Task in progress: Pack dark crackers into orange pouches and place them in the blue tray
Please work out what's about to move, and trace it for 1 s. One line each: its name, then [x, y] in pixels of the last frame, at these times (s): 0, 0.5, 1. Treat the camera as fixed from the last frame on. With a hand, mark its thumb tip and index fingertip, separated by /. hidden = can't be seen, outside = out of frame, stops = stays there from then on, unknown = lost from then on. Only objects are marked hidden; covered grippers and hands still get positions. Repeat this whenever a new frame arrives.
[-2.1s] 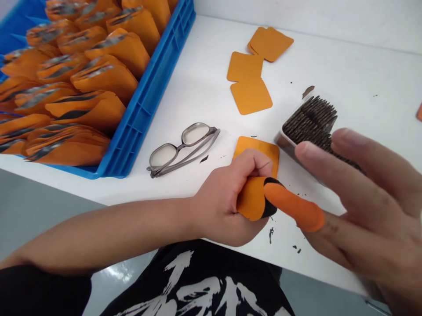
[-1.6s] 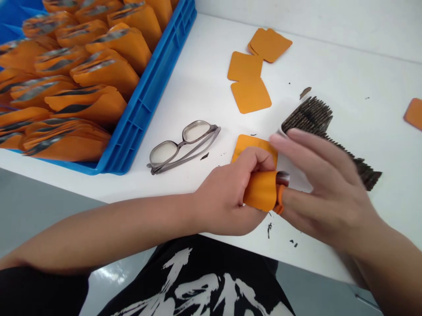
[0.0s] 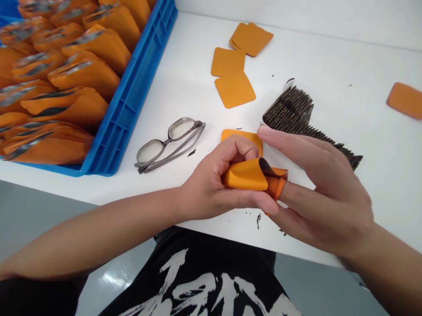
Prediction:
orange pouch: [249, 176] [247, 179] [249, 188]
left hand: [280, 220]/[245, 170] [281, 235]/[245, 178] [274, 245]/[244, 184]
right hand: [260, 183]/[270, 199] [262, 199]/[270, 206] [335, 124]/[347, 99]

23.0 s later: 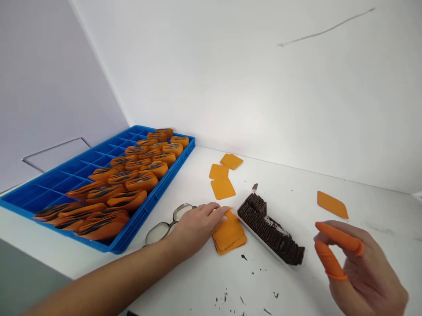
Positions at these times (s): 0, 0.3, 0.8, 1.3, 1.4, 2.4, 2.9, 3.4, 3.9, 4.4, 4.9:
orange pouch: [228, 228] [224, 208] [253, 251] [249, 259] [250, 256] [243, 275] [238, 278] [237, 282] [235, 293] [234, 289] [225, 256]
left hand: [225, 219]/[229, 210] [214, 209]/[219, 209] [237, 238]/[247, 263] [231, 237]/[231, 244] [233, 242]/[233, 249] [244, 283]/[252, 251] [247, 309]/[253, 248] outside/[258, 261] outside/[262, 277] [240, 301]/[260, 281] [225, 267]/[247, 258]
right hand: [325, 247]/[330, 229] [311, 251]/[306, 230] [277, 265]/[270, 255] [258, 268]/[264, 282] [263, 266]/[258, 266] [255, 295]/[259, 254] [256, 296]/[258, 268] [255, 296]/[253, 288] [258, 291]/[248, 301] [256, 285]/[247, 302] [274, 258]/[277, 262]

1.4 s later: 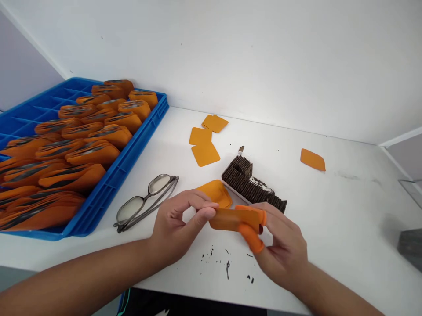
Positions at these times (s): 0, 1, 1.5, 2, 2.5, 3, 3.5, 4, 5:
orange pouch: [232, 219] [225, 236] [220, 240] [219, 244] [217, 253] [217, 248] [206, 221] [207, 226] [208, 219]
left hand: [213, 209]/[213, 216] [226, 242]/[234, 214] [229, 263]/[235, 211] [231, 272]/[241, 222] [224, 278]/[245, 236] [223, 258]/[242, 239] [206, 231]/[229, 221] [208, 237]/[226, 226] [210, 233]/[228, 215]
right hand: [246, 226]/[240, 228] [237, 261]/[241, 218] [238, 258]/[241, 230] [237, 255]/[235, 247] [239, 245]/[230, 256] [238, 241]/[229, 257] [257, 218]/[260, 220] [248, 174]/[247, 156] [266, 169]/[264, 168]

